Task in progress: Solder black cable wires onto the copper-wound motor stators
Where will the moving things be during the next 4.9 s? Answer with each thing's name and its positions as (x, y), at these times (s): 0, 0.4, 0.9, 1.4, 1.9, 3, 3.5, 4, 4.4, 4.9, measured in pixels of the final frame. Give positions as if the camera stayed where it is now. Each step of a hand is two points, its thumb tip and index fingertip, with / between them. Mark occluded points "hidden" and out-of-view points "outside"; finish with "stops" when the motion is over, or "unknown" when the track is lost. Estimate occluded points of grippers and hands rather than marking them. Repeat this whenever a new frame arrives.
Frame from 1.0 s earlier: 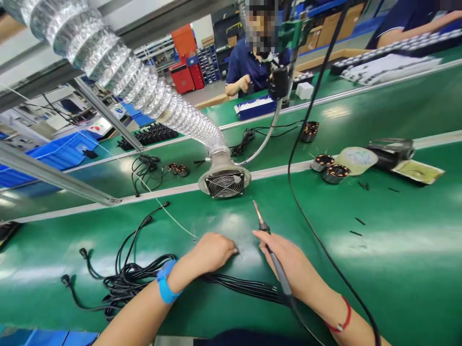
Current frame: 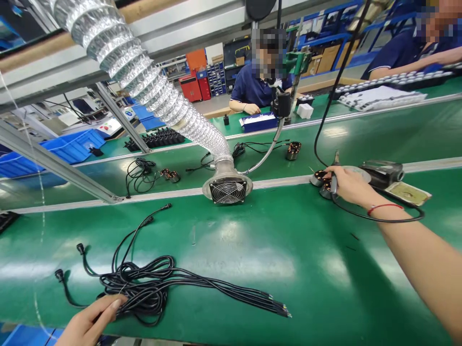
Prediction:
soldering iron: (334, 181) (309, 216) (268, 264) (258, 263) (262, 261) (278, 251) (280, 251) (283, 250) (284, 250) (278, 261)
copper-wound motor stator: (327, 189) (297, 224) (248, 255) (245, 258) (249, 256) (256, 246) stops
copper-wound motor stator: (318, 179) (288, 208) (282, 216) stops
coiled black cable: (144, 272) (144, 272) (144, 272) (144, 272) (144, 272) (151, 270) (146, 274) (132, 251) (158, 233) (163, 232)
coiled black cable: (143, 293) (143, 293) (143, 293) (143, 293) (143, 293) (143, 293) (143, 293) (140, 268) stops
right hand: (324, 178)/(325, 174) (300, 214)/(296, 202) (259, 256)/(250, 242) (247, 265)/(240, 244) (248, 264)/(244, 241) (254, 256)/(259, 234) unknown

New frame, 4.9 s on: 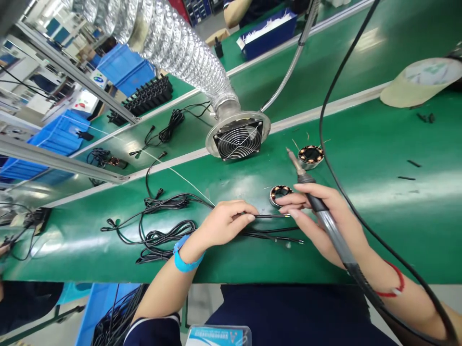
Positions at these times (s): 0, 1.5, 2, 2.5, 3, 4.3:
soldering iron: (321, 211) (302, 207) (327, 227) (324, 227) (324, 224) (289, 201)
left hand: (254, 216)/(258, 220) (266, 205)/(263, 209) (258, 193)/(258, 195) stops
right hand: (290, 210)/(293, 190) (278, 202)/(279, 182) (298, 215)/(296, 202) (297, 217)/(294, 206) (297, 216)/(298, 201) (269, 197)/(268, 174)

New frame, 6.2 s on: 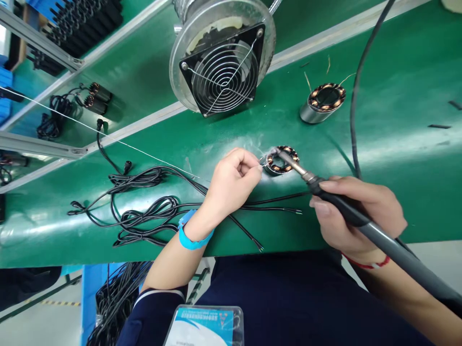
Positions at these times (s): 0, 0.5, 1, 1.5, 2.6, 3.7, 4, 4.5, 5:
soldering iron: (350, 211) (310, 176) (297, 179) (306, 183) (314, 178) (353, 194) (360, 219) (356, 221) (340, 202)
left hand: (255, 171)/(256, 173) (255, 169)/(256, 172) (263, 168)/(260, 171) (269, 168)/(269, 175) (264, 171)/(269, 172) (255, 168)/(263, 174) stops
right hand: (307, 199)/(310, 182) (281, 172)/(277, 137) (277, 171)/(271, 145) (274, 170)/(272, 140) (279, 169)/(279, 136) (307, 178)/(318, 147) (318, 205)/(328, 188) (315, 208)/(319, 196) (302, 194)/(310, 174)

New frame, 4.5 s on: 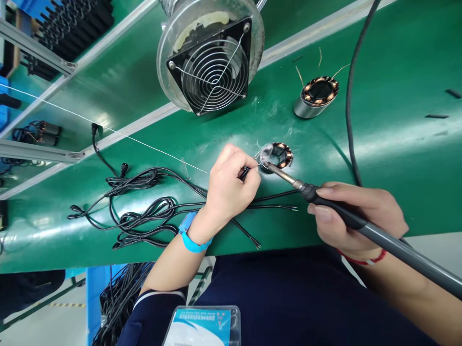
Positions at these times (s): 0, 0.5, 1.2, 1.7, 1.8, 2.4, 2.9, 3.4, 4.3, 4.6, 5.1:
soldering iron: (348, 217) (332, 198) (300, 165) (302, 158) (293, 158) (290, 168) (304, 156) (336, 112) (296, 183) (294, 172) (295, 165)
copper-wound motor stator: (276, 158) (276, 158) (270, 156) (274, 156) (271, 158) (269, 164) (255, 155) (182, 123) stops
copper-wound motor stator: (316, 97) (316, 97) (316, 97) (316, 97) (316, 97) (316, 97) (316, 97) (314, 95) (270, 175) (273, 168) (276, 163)
left hand: (249, 167)/(256, 174) (250, 167)/(256, 173) (252, 162)/(259, 164) (256, 167)/(250, 164) (252, 161)/(245, 168) (256, 154)/(249, 170) (228, 140)/(232, 150) (189, 130)/(203, 132) (245, 186)/(245, 195) (267, 160)/(263, 173) (264, 161)/(267, 178)
right hand: (309, 205)/(311, 193) (296, 191)/(301, 170) (273, 159)/(264, 132) (281, 159)/(269, 124) (279, 162)/(264, 128) (268, 168)/(260, 144) (278, 155)/(275, 123) (308, 119)/(310, 88) (289, 182)/(259, 159) (271, 178)/(263, 154) (271, 173)/(264, 147)

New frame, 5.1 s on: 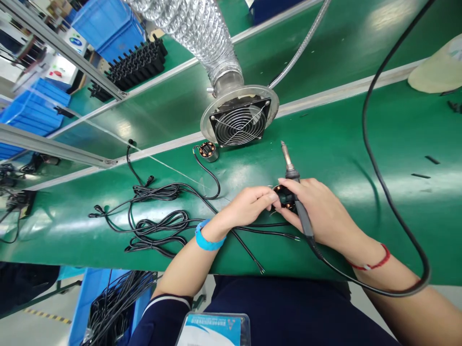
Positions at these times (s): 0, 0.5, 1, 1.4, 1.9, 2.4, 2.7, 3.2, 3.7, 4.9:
soldering iron: (299, 200) (303, 198) (328, 198) (329, 215) (314, 213) (313, 216) (316, 207) (332, 204) hidden (315, 210)
copper-wound motor stator: (284, 197) (287, 192) (285, 193) (285, 193) (285, 193) (285, 193) (284, 190) (277, 187) stops
left hand: (274, 193)/(275, 207) (278, 205)/(280, 213) (261, 253)/(259, 254) (275, 213)/(270, 215) (254, 200)/(248, 188) (279, 213)/(268, 189) (271, 201)/(264, 204) (257, 188)/(255, 192) stops
right hand: (279, 204)/(275, 181) (282, 199)/(281, 176) (300, 199)/(301, 172) (290, 211)/(294, 185) (277, 207)/(279, 183) (276, 210)/(278, 185) (283, 201)/(292, 173) (299, 190)/(303, 166) unknown

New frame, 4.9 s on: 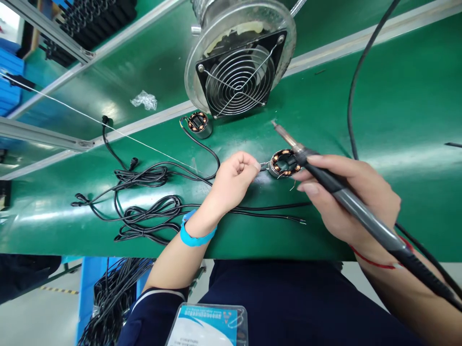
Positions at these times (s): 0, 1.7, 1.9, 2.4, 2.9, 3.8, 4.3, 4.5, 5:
soldering iron: (341, 190) (363, 206) (348, 197) (319, 171) (314, 172) (305, 176) (327, 177) (357, 202) (352, 211)
right hand: (301, 186)/(310, 157) (323, 197)/(322, 182) (303, 189)/(304, 168) (284, 170)/(284, 132) (279, 171)/(284, 137) (283, 174)/(271, 149) (293, 167)/(291, 135) (311, 189)/(318, 172) (315, 199)/(315, 192)

